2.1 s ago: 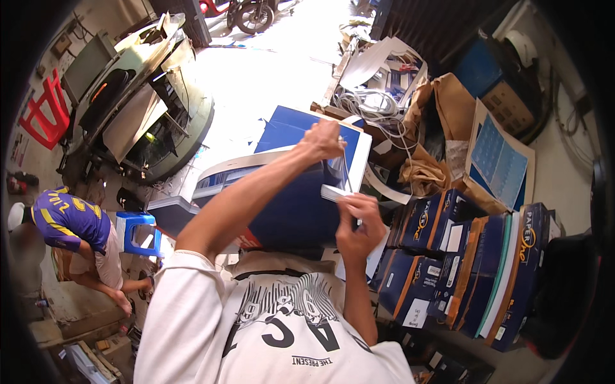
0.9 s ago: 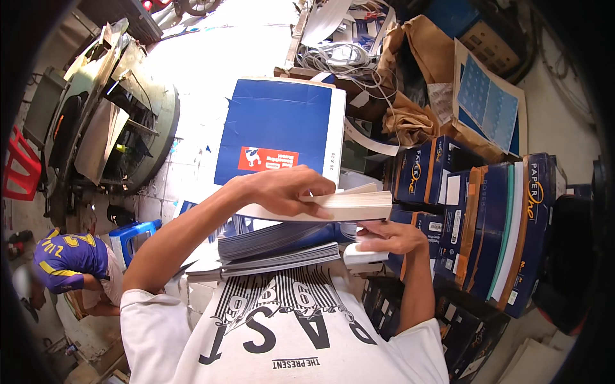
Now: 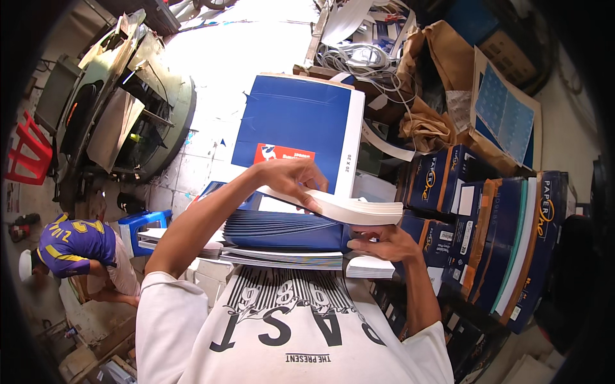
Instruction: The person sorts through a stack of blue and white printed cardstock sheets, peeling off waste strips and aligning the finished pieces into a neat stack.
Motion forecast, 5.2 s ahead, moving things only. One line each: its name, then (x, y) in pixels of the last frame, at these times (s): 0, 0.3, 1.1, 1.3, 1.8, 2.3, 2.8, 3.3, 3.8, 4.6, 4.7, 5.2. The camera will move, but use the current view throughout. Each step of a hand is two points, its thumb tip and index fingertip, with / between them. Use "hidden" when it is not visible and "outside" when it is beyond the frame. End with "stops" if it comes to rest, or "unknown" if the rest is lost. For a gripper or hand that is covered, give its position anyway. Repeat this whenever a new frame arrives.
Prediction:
stack of blue printed die-cut cardstock sheets: (281, 242) (287, 246) (276, 246) (280, 248) (293, 238) (295, 247) (293, 233) (214, 78) (180, 87) (255, 189) (252, 193) (249, 210)
white and blue cardstock waste frame: (336, 208) (331, 206) (317, 203) (318, 203) (318, 201) (324, 187) (309, 196) (328, 137) (370, 7) (265, 147) (263, 158) (309, 165)
left hand: (316, 217)/(320, 209) (310, 201)/(296, 191) (312, 268)/(321, 253) (304, 270)/(314, 252) (284, 263)/(314, 246) (278, 272)/(303, 252) (284, 255)/(294, 236) (115, 188)/(70, 175) (75, 118)/(79, 116) (199, 182)/(178, 171) (187, 175)/(175, 163) (180, 175)/(192, 171)
right hand: (349, 247)/(348, 231) (350, 239)/(350, 233) (358, 207)/(348, 233) (340, 239)/(352, 243) (340, 233)/(340, 231) (376, 214)/(370, 240) (401, 193)/(375, 214) (319, 206)/(331, 177) (336, 84)/(346, 82) (285, 165)/(300, 143) (281, 173)/(296, 148) (169, 178)/(177, 152)

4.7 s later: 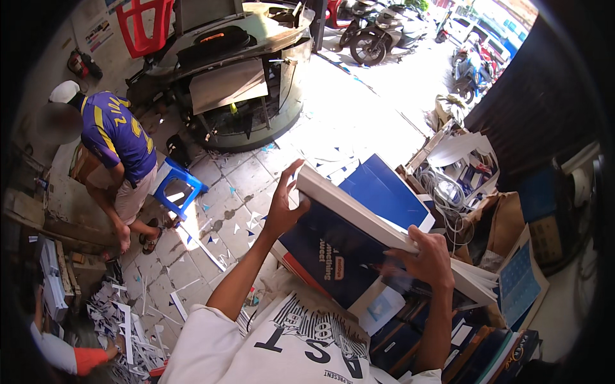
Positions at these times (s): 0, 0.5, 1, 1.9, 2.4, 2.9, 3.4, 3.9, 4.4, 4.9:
stack of blue printed die-cut cardstock sheets: (360, 250) (345, 259) (346, 250) (337, 240) (339, 248) (343, 251) (353, 251) (350, 240) (360, 248) (356, 243)
white and blue cardstock waste frame: (386, 232) (414, 257) (374, 212) (373, 204) (382, 217) (389, 225) (399, 220) (390, 219) (398, 228) (392, 230)
left hand: (313, 196)/(306, 177) (301, 188)/(308, 192) (308, 183)/(315, 177) (317, 212)/(305, 184) (309, 193)/(306, 192) (330, 210)/(318, 183) (336, 188)/(337, 178) (329, 180)/(331, 193) (337, 182)/(337, 195) (342, 196)/(343, 185)
right hand: (391, 251)/(411, 241) (306, 188)/(323, 174) (314, 172)/(335, 167) (321, 164)/(339, 168) (314, 180)/(319, 169) (315, 177)/(323, 165) (324, 176)/(333, 170) (325, 162)/(336, 159) (335, 163)/(349, 160) (316, 165)/(334, 150)

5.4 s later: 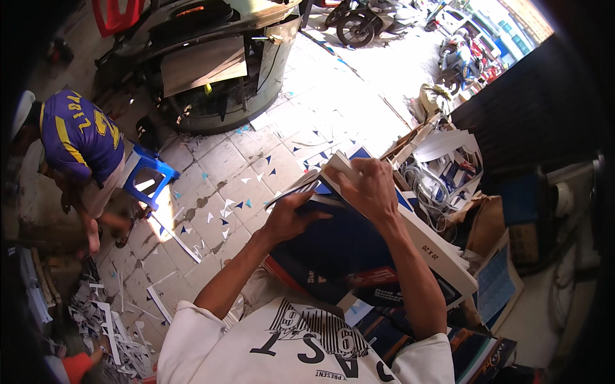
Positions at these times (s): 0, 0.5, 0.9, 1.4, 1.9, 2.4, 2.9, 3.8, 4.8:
stack of blue printed die-cut cardstock sheets: (351, 254) (348, 273) (331, 280) (326, 277) (317, 279) (325, 280) (332, 279) (338, 274) (331, 246)
white and blue cardstock waste frame: (418, 240) (375, 242) (388, 264) (382, 262) (377, 266) (362, 240) (386, 245) (353, 223) (387, 245)
left hand: (326, 215)/(325, 201) (297, 254)/(296, 241) (283, 224)/(283, 227) (277, 219)/(273, 222) (269, 231)/(267, 235) (263, 232)/(262, 245) (277, 232)/(273, 234) (289, 258)/(291, 256) (226, 215)/(224, 194)
right hand: (330, 176)/(346, 177) (322, 241)/(343, 225) (314, 231)/(337, 236) (310, 234)/(332, 238) (306, 248)/(326, 246) (295, 227)/(316, 227) (301, 243)/(328, 230) (320, 223)/(333, 195) (409, 272)/(428, 257)

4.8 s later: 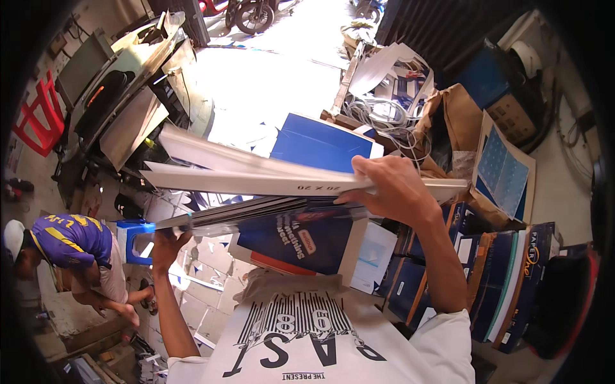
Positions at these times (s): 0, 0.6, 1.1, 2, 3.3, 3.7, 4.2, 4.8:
stack of blue printed die-cut cardstock sheets: (269, 213) (310, 205) (311, 206) (301, 203) (283, 190) (286, 194) (287, 216) (276, 213)
white and blue cardstock waste frame: (307, 184) (302, 181) (294, 177) (287, 166) (260, 131) (269, 145) (323, 167) (308, 170)
left hand: (189, 233)/(178, 217) (359, 210)/(341, 178) (358, 188)/(337, 166) (337, 159)/(309, 145) (330, 132)/(296, 127) (338, 138)/(302, 133) (348, 170)/(312, 165) (272, 207)/(273, 203)
right hand: (349, 200)/(366, 174) (385, 189)/(392, 150) (404, 190)/(402, 193) (355, 206)/(372, 205) (336, 182)/(349, 184) (306, 182)/(320, 159) (310, 201)/(317, 200) (308, 202)/(316, 187)

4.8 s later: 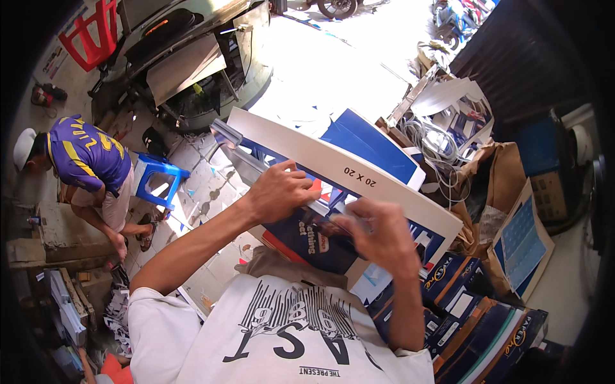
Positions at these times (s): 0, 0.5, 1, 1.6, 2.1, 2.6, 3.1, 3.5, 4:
stack of blue printed die-cut cardstock sheets: (307, 206) (303, 200) (296, 230) (300, 254) (322, 246) (337, 227) (325, 234) (314, 219) (308, 224)
white and blue cardstock waste frame: (351, 173) (343, 173) (360, 158) (348, 162) (386, 127) (524, 118) (476, 119) (452, 117) (452, 117)
bundle of thin white waste strips: hidden hidden hidden (379, 139) (379, 139) (379, 139) (379, 139) (379, 139) (386, 122)
left hand: (306, 199)/(307, 195) (341, 242)/(357, 210) (336, 274)/(339, 271) (318, 298)/(326, 292) (329, 291)/(339, 284) (334, 279)/(346, 273) (332, 285)/(344, 283) (332, 282)/(346, 280) (323, 287)/(340, 278)
right hand: (346, 211)/(358, 197) (338, 181)/(362, 174) (342, 156)/(372, 159) (355, 166)/(372, 168) (403, 150)/(408, 109) unknown

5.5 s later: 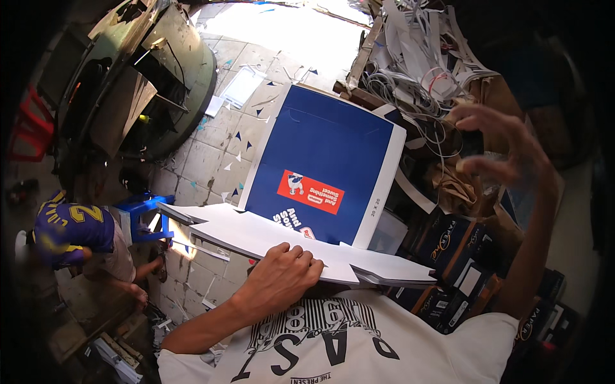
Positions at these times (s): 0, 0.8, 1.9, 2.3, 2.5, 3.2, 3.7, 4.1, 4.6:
stack of blue printed die-cut cardstock sheets: (293, 248) (293, 237) (324, 263) outside outside outside outside outside hidden
left hand: (302, 274)/(307, 265) (229, 251)/(231, 242) (221, 300)/(221, 295) outside outside outside outside outside (260, 207)/(239, 193)
right hand: (479, 178)/(474, 113) (380, 281)/(388, 274) (266, 280)/(277, 271) outside outside outside (227, 378)/(232, 372) (235, 364)/(225, 366) (347, 270)/(361, 269)

